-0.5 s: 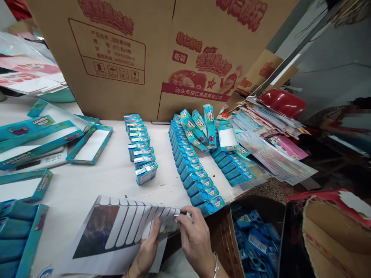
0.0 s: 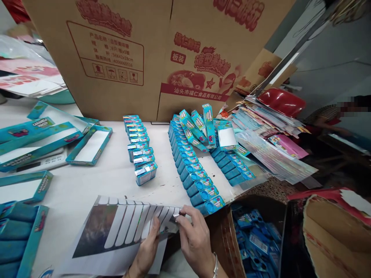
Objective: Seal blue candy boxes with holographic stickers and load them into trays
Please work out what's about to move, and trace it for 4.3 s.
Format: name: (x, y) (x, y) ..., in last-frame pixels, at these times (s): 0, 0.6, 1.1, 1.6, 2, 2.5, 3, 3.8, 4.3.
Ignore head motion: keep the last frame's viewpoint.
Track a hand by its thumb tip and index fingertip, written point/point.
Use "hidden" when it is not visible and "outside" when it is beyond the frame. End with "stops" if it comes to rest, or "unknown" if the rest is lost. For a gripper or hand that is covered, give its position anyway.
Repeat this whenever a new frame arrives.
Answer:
holographic sticker sheet: (128, 228) (100, 224) (109, 208) stops
holographic sticker: (172, 221) (178, 252) (205, 228) (214, 207) stops
holographic sticker: hidden hidden hidden hidden hidden hidden (210, 205) (207, 194) (205, 198)
left hand: (160, 219)/(166, 217) (132, 200)/(138, 196) (201, 233)/(196, 234) (210, 206)/(208, 222) (208, 206)/(205, 220) (205, 209)/(205, 219) (212, 206)/(209, 220) (204, 195)/(201, 210) (199, 212)/(198, 220)
right hand: (186, 222)/(176, 220) (191, 248)/(194, 258) (218, 221)/(219, 230) (224, 198)/(225, 207) (219, 199)/(220, 204) (230, 196)/(232, 200) (220, 195)/(221, 188) (216, 189)/(213, 181) (208, 193)/(211, 180)

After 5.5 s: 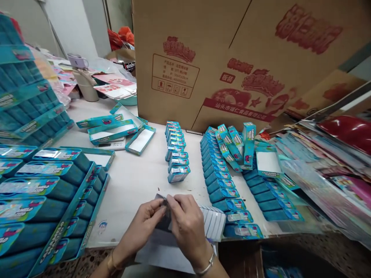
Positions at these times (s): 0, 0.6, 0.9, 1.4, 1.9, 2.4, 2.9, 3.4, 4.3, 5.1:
holographic sticker sheet: (180, 224) (183, 221) (182, 220) (183, 221) (185, 219) (188, 218) (188, 220) (141, 191) (141, 180) (141, 180)
holographic sticker: hidden hidden hidden hidden hidden (176, 209) (175, 212) (200, 263) (240, 239) (237, 201)
left hand: (170, 206)/(176, 206) (172, 207)/(180, 205) (173, 210)/(181, 206) (176, 212)/(184, 207) (176, 215)/(183, 202) (177, 212)/(184, 200) (168, 205)/(177, 210) (122, 172)/(108, 166) (201, 187)/(198, 181) (228, 198)/(217, 176)
right hand: (174, 206)/(165, 195) (181, 216)/(169, 207) (181, 213)/(175, 198) (182, 216)/(174, 200) (183, 218)/(174, 210) (184, 231)/(174, 213) (182, 233)/(171, 221) (220, 247)/(219, 259) (261, 229)/(244, 215) (245, 199)/(246, 191)

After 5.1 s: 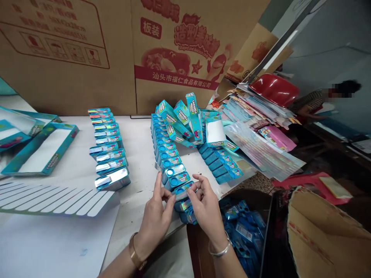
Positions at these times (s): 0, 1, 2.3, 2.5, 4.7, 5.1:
holographic sticker sheet: (58, 216) (58, 216) (58, 216) (58, 216) (111, 261) outside
holographic sticker: hidden (170, 191) (174, 182) (175, 183) hidden hidden
left hand: (173, 195)/(159, 172) (151, 199)/(168, 195) (169, 182)/(166, 192) (169, 182)/(167, 192) unknown
right hand: (190, 188)/(192, 176) (192, 185)/(191, 171) (182, 176)/(182, 181) (183, 176)/(183, 170) unknown

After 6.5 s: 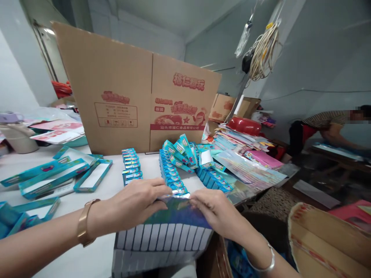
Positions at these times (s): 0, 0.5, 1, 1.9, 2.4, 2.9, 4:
holographic sticker sheet: (164, 230) (179, 235) (190, 231) (189, 233) (186, 232) (184, 232) (171, 225)
left hand: (166, 203)/(175, 200) (173, 213)/(175, 213) (177, 206)/(179, 209) (179, 207)/(179, 215) (180, 212)/(182, 218) (179, 206)/(181, 215) (167, 197)/(173, 199)
right hand: (192, 201)/(194, 213) (185, 201)/(185, 208) (201, 200)/(204, 212) (203, 208)/(203, 212) (190, 212)/(189, 217) (189, 211)/(190, 222) (178, 210)/(171, 202)

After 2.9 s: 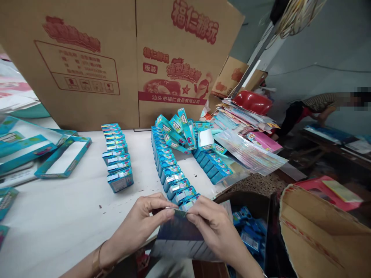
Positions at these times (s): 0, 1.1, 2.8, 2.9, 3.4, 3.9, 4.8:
holographic sticker sheet: (183, 238) (152, 223) (150, 213) (151, 213) (153, 213) (152, 213) (159, 220)
holographic sticker: hidden hidden hidden hidden (147, 191) (147, 192) (162, 184)
left hand: (177, 210)/(179, 220) (160, 193)/(168, 193) (154, 193)/(164, 189) (155, 195)/(164, 189) (155, 196)/(164, 189) (155, 196)/(164, 187) (142, 192)/(147, 190)
right hand: (190, 214)/(191, 226) (174, 209)/(166, 200) (160, 209)/(159, 191) (161, 207)/(161, 185) (161, 209)/(156, 190) (161, 210)/(155, 194) (176, 175)/(184, 156)

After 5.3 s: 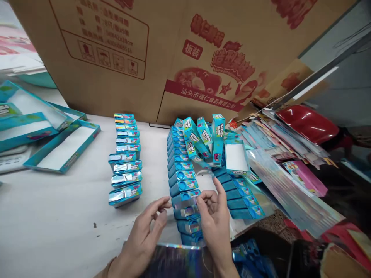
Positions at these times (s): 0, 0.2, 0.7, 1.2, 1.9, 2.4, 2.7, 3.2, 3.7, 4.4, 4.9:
holographic sticker sheet: (177, 261) (177, 261) (177, 261) (177, 261) (177, 261) (177, 261) (177, 261) (177, 261) outside outside (183, 231)
holographic sticker: (204, 172) (206, 172) (203, 168) (201, 172) (190, 184) (184, 184) (183, 184) (184, 186) stops
left hand: (164, 212)/(169, 199) (178, 202)/(174, 193) (178, 196)/(174, 208) (180, 197)/(176, 207) (184, 189)/(183, 179) (178, 182)/(179, 191) (175, 181)/(174, 172) (175, 184)/(169, 173) outside (174, 206)/(176, 213) (176, 200)/(170, 216)
right hand: (202, 195)/(214, 179) (202, 193)/(215, 178) (198, 192)/(212, 177) (196, 192)/(206, 175) (202, 187)/(200, 187) (194, 181)/(192, 186) (193, 180)/(191, 185) (195, 183)/(195, 178) (196, 182)/(195, 176) (181, 210)/(174, 200) (180, 211)/(172, 201)

